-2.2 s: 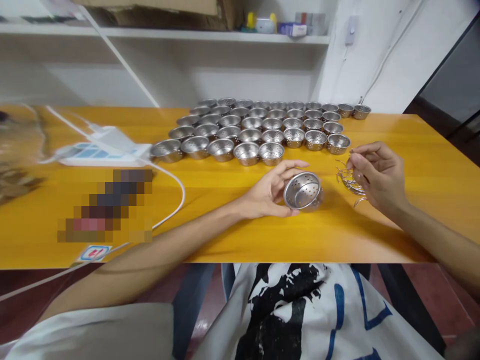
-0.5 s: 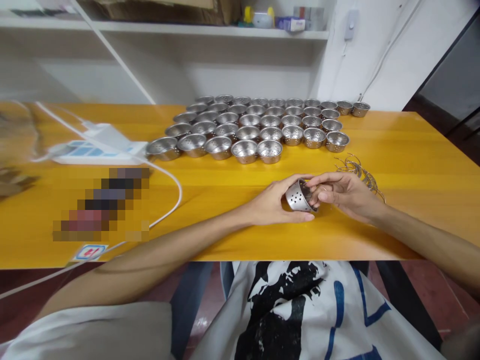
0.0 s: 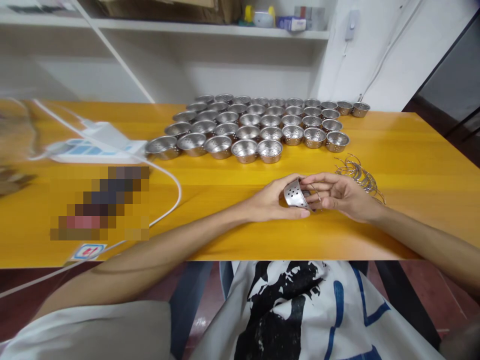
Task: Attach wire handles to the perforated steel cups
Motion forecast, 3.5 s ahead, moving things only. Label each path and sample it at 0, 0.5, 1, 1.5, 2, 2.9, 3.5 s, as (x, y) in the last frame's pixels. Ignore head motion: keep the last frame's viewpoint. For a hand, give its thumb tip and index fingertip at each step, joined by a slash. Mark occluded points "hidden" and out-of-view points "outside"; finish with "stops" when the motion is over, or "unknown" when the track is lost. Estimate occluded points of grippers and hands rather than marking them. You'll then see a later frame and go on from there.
perforated steel cup: (296, 194) (298, 200) (300, 197) (302, 197) (302, 199) (301, 196) (308, 208)
curved wire handle: (315, 198) (310, 198) (317, 188) (318, 189) (314, 192) (313, 185) (315, 193)
left hand: (310, 218)/(308, 189) (309, 224)/(310, 190) (311, 207)/(313, 196) (304, 203)/(316, 184) (306, 199)/(318, 185) (303, 187)/(318, 186) (306, 199)/(313, 187)
right hand: (320, 204)/(305, 184) (314, 213)/(321, 204) (328, 175)/(330, 193) (322, 175)/(334, 197) (309, 203)/(333, 211) (313, 194)/(318, 208) (310, 192)/(318, 185)

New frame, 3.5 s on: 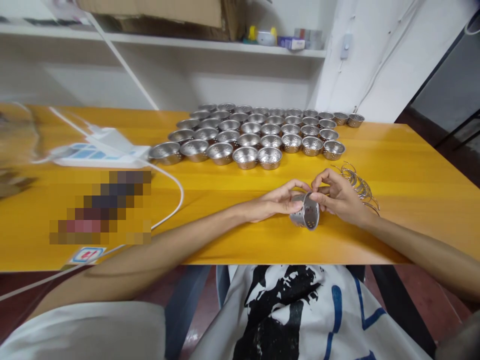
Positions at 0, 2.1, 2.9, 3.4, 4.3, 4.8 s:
perforated steel cup: (306, 211) (369, 119) stops
perforated steel cup: (269, 158) (269, 158) (270, 157) (284, 175) (296, 184) (302, 195)
left hand: (304, 204)/(311, 193) (303, 192)/(308, 184) (267, 168)/(270, 164) (284, 185)/(284, 184) (296, 207)/(296, 162) (300, 221)/(302, 171)
right hand: (308, 197)/(315, 191) (365, 127)/(362, 124) (363, 140)/(356, 143) unknown

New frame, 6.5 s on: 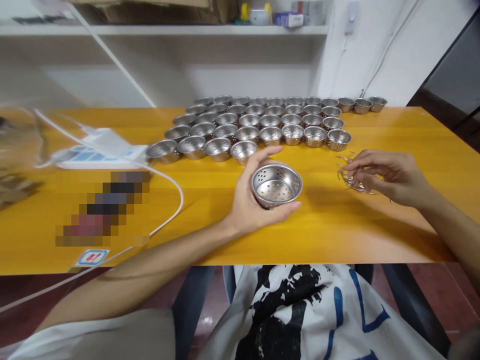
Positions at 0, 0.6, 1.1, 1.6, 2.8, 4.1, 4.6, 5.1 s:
perforated steel cup: (277, 186) (285, 183) (309, 190) (311, 190) (311, 200) stops
curved wire handle: hidden (346, 179) (343, 178) (337, 185) (322, 193) (322, 193) (320, 199) (320, 197)
left hand: (302, 214)/(282, 151) (305, 208)/(287, 156) (314, 210)/(312, 170) (311, 212)/(314, 170) (308, 220)/(319, 177) (310, 217)/(317, 179) (310, 218)/(317, 182) (311, 217)/(318, 184)
right hand: (354, 177)/(345, 172) (344, 189)/(340, 184) (351, 172)/(342, 170) (340, 189)/(332, 176) (328, 191)/(320, 189) (329, 189)/(319, 194) (326, 202)/(330, 214) (318, 204)/(333, 216)

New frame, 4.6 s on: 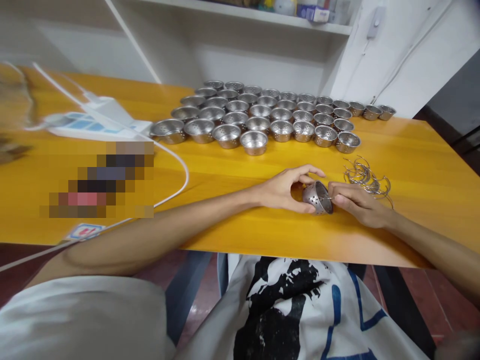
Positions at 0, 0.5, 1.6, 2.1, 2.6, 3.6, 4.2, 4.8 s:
perforated steel cup: (318, 198) (320, 199) (340, 200) (334, 201) (330, 181) (369, 122) (362, 117) (361, 118)
left hand: (316, 215)/(326, 180) (317, 214)/(326, 183) (318, 213)/(336, 181) (321, 214)/(339, 185) (316, 193)/(315, 183) (303, 185)/(311, 171) (303, 187)/(312, 174) (262, 148)/(263, 150)
right hand: (335, 200)/(336, 213) (327, 202)/(338, 216) (328, 187)/(328, 192) (323, 190)/(333, 181) (332, 184)/(322, 173) (361, 124)/(368, 126) (361, 127)/(361, 126) (365, 124)/(368, 122)

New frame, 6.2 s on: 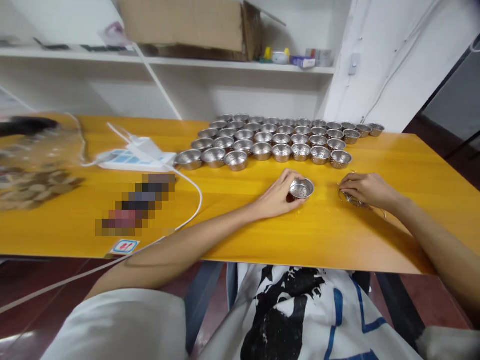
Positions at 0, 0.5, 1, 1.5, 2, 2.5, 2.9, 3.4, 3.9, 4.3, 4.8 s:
perforated steel cup: (301, 189) (304, 193) (310, 204) (311, 209) (311, 214) stops
curved wire handle: hidden hidden hidden (343, 188) (326, 196) (317, 202) (319, 204) (319, 203) (319, 201) (323, 196) (322, 200)
left hand: (306, 201)/(304, 182) (305, 206)/(305, 177) (314, 221)/(312, 181) (308, 227)/(315, 182) (312, 232)/(319, 192) (314, 235)/(321, 200) (315, 232)/(319, 197) (317, 231)/(320, 196) (318, 232)/(318, 201) (318, 233)/(315, 201) (317, 237)/(314, 201)

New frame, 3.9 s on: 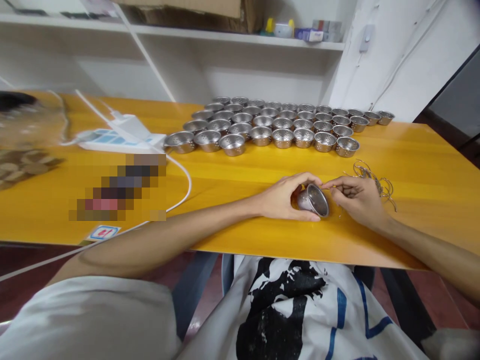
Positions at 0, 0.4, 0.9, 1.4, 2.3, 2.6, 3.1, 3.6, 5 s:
perforated steel cup: (313, 201) (313, 202) (314, 201) (316, 202) (317, 204) (314, 204) (309, 197) (308, 198) (322, 205)
left hand: (320, 223)/(321, 189) (320, 224)/(318, 190) (320, 228)/(317, 189) (320, 232)/(317, 188) (324, 232)/(318, 200) (321, 227)/(319, 202) (314, 216)/(314, 189) (313, 216)/(317, 193) (319, 224)/(332, 187)
right hand: (329, 193)/(322, 193) (331, 182)/(325, 182) (328, 190)/(322, 191) (331, 189)/(324, 189) (332, 184)/(326, 191) (324, 206)/(328, 203) (318, 204)/(333, 211) (315, 202)/(332, 214) (315, 192)/(325, 188)

